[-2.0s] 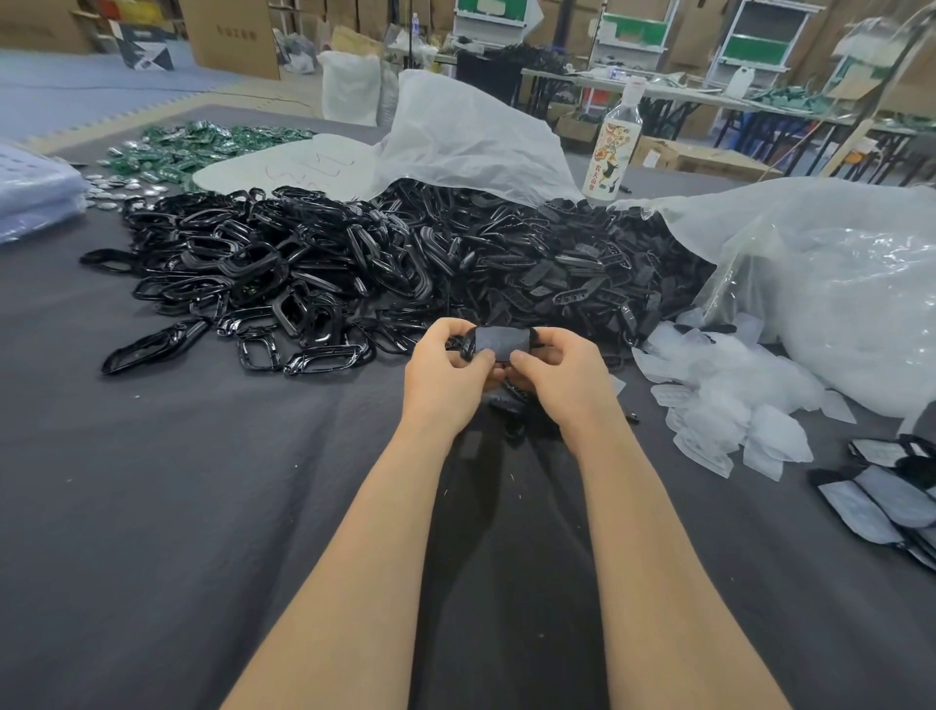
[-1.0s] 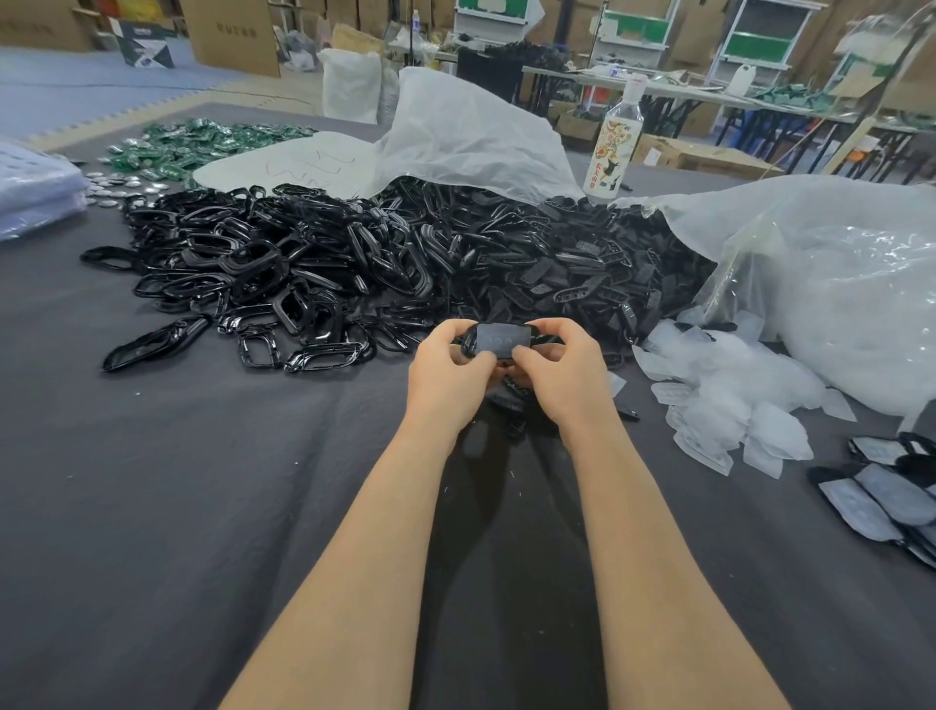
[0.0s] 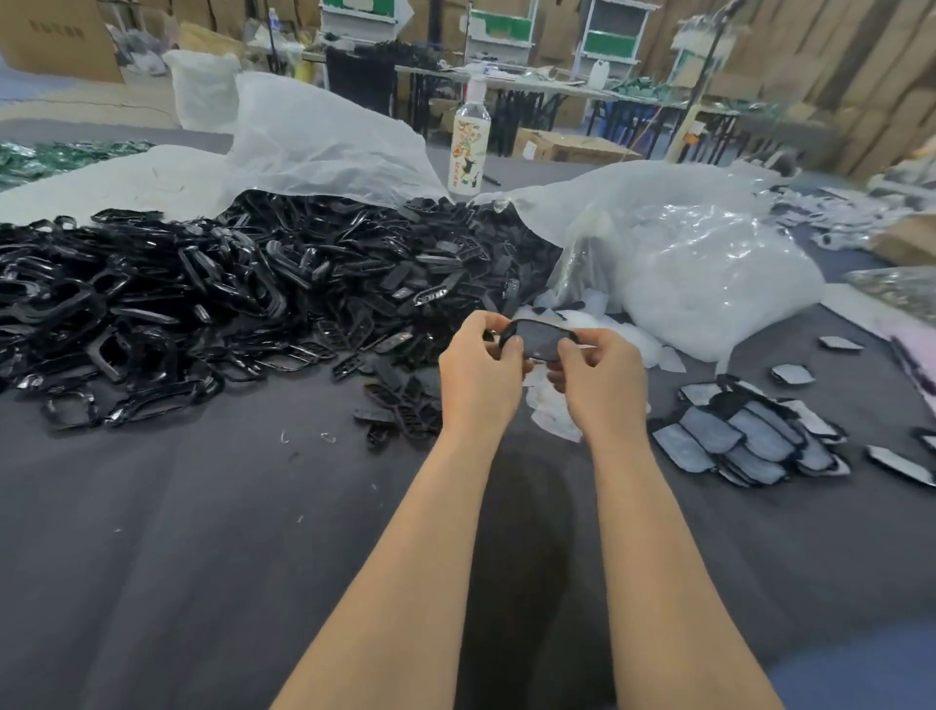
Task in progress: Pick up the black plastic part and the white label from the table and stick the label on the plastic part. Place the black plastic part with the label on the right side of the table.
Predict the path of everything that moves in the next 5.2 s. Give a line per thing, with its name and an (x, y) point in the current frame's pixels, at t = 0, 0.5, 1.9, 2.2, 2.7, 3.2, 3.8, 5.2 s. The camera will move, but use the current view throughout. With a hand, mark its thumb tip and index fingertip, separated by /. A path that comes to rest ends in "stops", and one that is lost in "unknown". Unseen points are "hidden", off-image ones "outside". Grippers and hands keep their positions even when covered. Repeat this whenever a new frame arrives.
black plastic part with white label: (537, 340) (794, 395) hidden (692, 428) stops
glossy black plastic frame: hidden hidden hidden (286, 346) (298, 364) (305, 356) (343, 341) (350, 339)
black plastic button insert: hidden hidden hidden hidden hidden (401, 362) (350, 346) (356, 340)
left hand: (511, 340)/(514, 329) (721, 392)/(708, 383) (224, 366)/(226, 344) (241, 322)/(257, 352) (284, 357)/(284, 353) (291, 357)/(289, 343) (330, 346)/(330, 330) (341, 340)/(339, 334)
right hand: (562, 339)/(560, 332) (780, 425)/(793, 412) (293, 375)/(306, 365) (326, 345)/(301, 333) (364, 386)/(375, 358) (392, 358)/(399, 339) (368, 340)/(373, 336) (379, 336)/(372, 329)

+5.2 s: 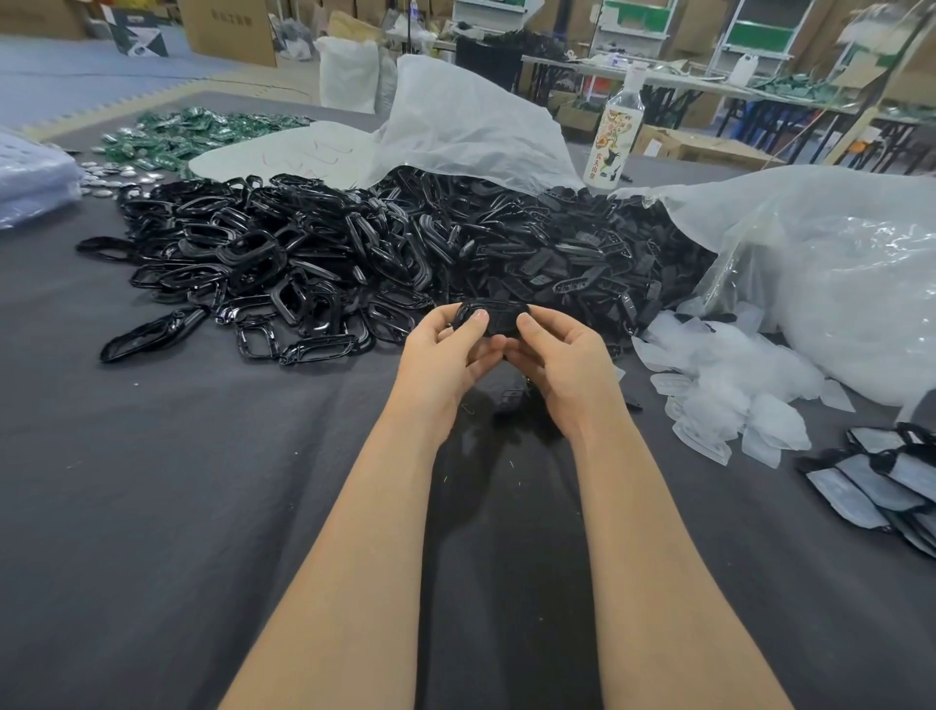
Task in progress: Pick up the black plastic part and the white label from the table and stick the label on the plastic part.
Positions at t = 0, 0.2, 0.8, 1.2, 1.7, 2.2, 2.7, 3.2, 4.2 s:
glossy black plastic frame: (488, 316) (494, 320) (487, 324) (496, 317) (480, 330) (464, 319) (474, 318) (493, 317) (494, 325)
black plastic button insert: (494, 318) (497, 324) (496, 323) (502, 315) (493, 329) (541, 309) (507, 315) (499, 319) (500, 326)
left hand: (483, 315)/(479, 309) (487, 319)/(487, 319) (478, 325)/(482, 324) (476, 314)/(488, 316) (467, 317)/(480, 321) (459, 321)/(473, 313) (462, 318)/(466, 307) (474, 316)/(480, 304) (485, 327)/(485, 319)
right hand: (518, 317)/(510, 309) (518, 323)/(511, 316) (526, 318)/(518, 309) (522, 316)/(514, 290) (490, 332)/(483, 320) (545, 310)/(542, 286) (528, 307)/(526, 301) (519, 310)/(518, 305) (514, 324)/(509, 323)

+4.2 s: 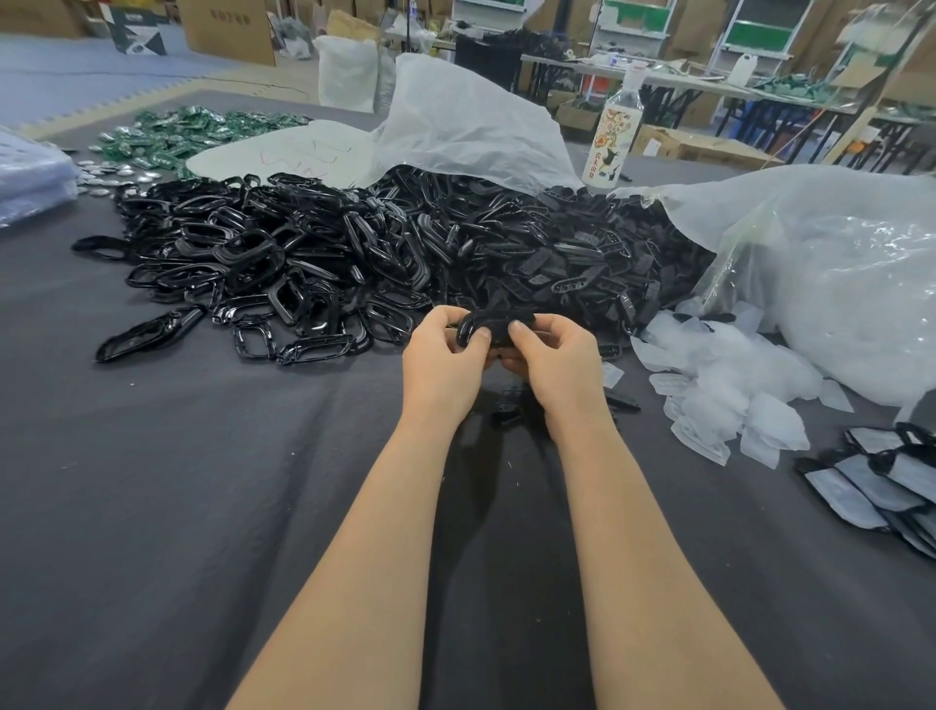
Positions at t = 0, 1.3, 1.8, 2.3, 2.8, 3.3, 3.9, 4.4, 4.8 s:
translucent white label: (611, 375) (536, 321) (537, 305) (510, 322) (505, 327) (507, 323) (506, 327) (498, 324) (493, 321)
left hand: (484, 327)/(483, 319) (462, 322)/(461, 315) (464, 324)/(461, 316) (464, 324)/(469, 309) (487, 322)/(488, 315) (483, 321)/(482, 313) (491, 324)/(490, 318) (475, 325)/(474, 318) (470, 322)/(469, 316)
right hand: (513, 324)/(508, 324) (546, 317)/(535, 316) (552, 297)/(544, 296) (530, 315)/(527, 306) (530, 313)/(530, 318) (521, 316)/(520, 317) (525, 316)/(518, 315) (529, 322)/(512, 312) (526, 316)/(527, 309)

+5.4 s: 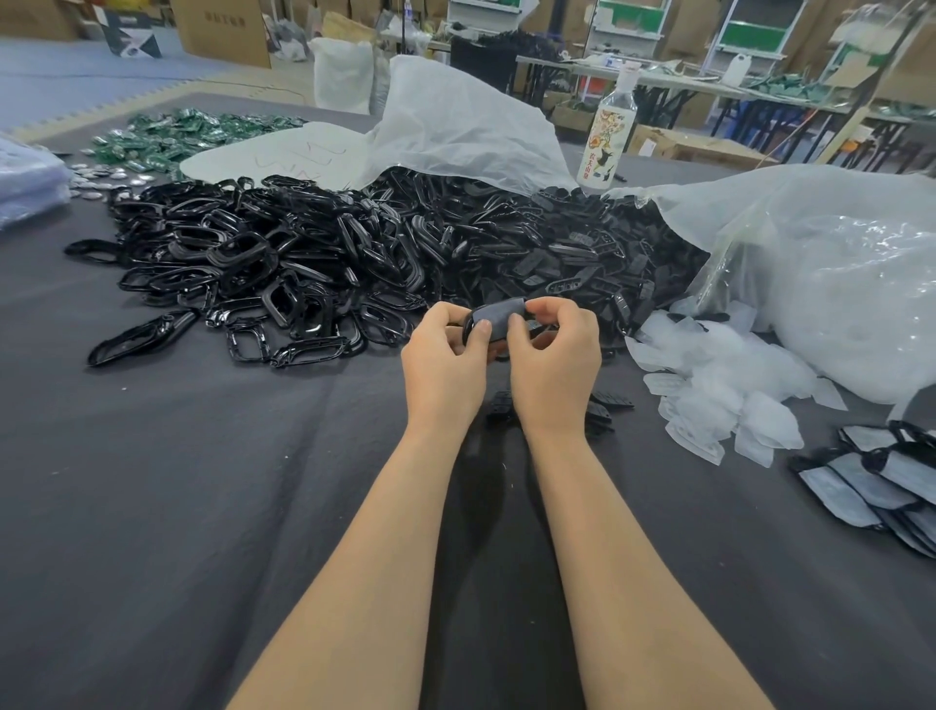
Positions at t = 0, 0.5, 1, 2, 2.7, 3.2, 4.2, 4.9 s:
glossy black plastic frame: (494, 319) (491, 318) (472, 313) (502, 327) (495, 328) (489, 328) (487, 321) (487, 318)
translucent white label: (497, 318) (496, 317) (476, 310) (505, 325) (498, 328) (492, 328) (491, 319) (490, 315)
left hand: (485, 320)/(484, 325) (479, 318)/(481, 324) (464, 312)/(466, 314) (486, 327)/(490, 325) (483, 327)/(482, 322) (477, 328)/(474, 324) (476, 321)/(483, 312) (478, 322)/(481, 319)
right hand: (519, 313)/(527, 301) (513, 313)/(520, 314) (501, 307)/(496, 304) (520, 320)/(540, 311) (518, 321)/(516, 316) (517, 323)/(511, 316) (515, 315)/(519, 303) (508, 320)/(511, 299)

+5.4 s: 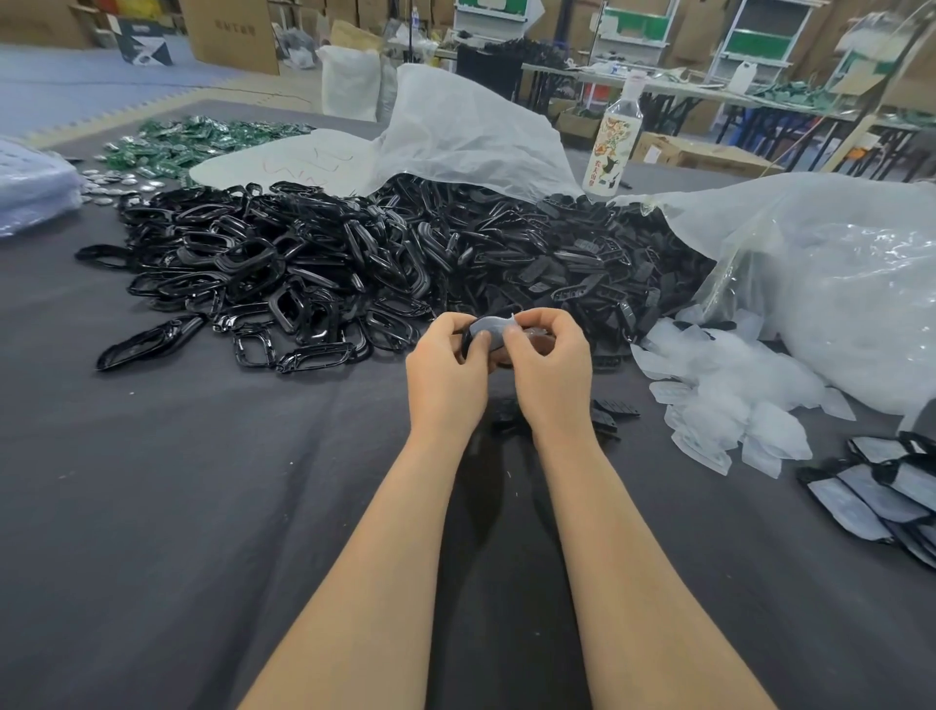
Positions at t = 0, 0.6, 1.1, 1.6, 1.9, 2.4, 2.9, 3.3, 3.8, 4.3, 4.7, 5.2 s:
glossy black plastic frame: (488, 332) (469, 336) (496, 330) (510, 343) (498, 341) (496, 339) (495, 339) (501, 335) (503, 339) (501, 342) stops
translucent white label: (493, 329) (505, 322) (527, 319) (548, 316) (560, 314) (505, 327) (498, 334) (504, 334) (506, 339) stops
left hand: (481, 332)/(487, 326) (454, 320)/(468, 322) (484, 330)/(491, 322) (498, 340)/(507, 334) (483, 341)/(492, 333) (478, 329)/(508, 323) (495, 334)/(504, 325) (494, 336)/(497, 322) (495, 339)/(503, 327) (493, 337)/(498, 325) (499, 338)/(501, 329) (494, 339)/(504, 337)
right hand: (508, 327)/(512, 319) (527, 315)/(535, 305) (521, 312)/(514, 318) (532, 324)/(525, 327) (579, 316)/(565, 307) (529, 321)/(523, 314) (523, 322)/(514, 318) (519, 325)/(523, 317) (523, 328)/(520, 323) (525, 329)/(518, 325) (523, 332)/(516, 326) (508, 338)/(502, 333)

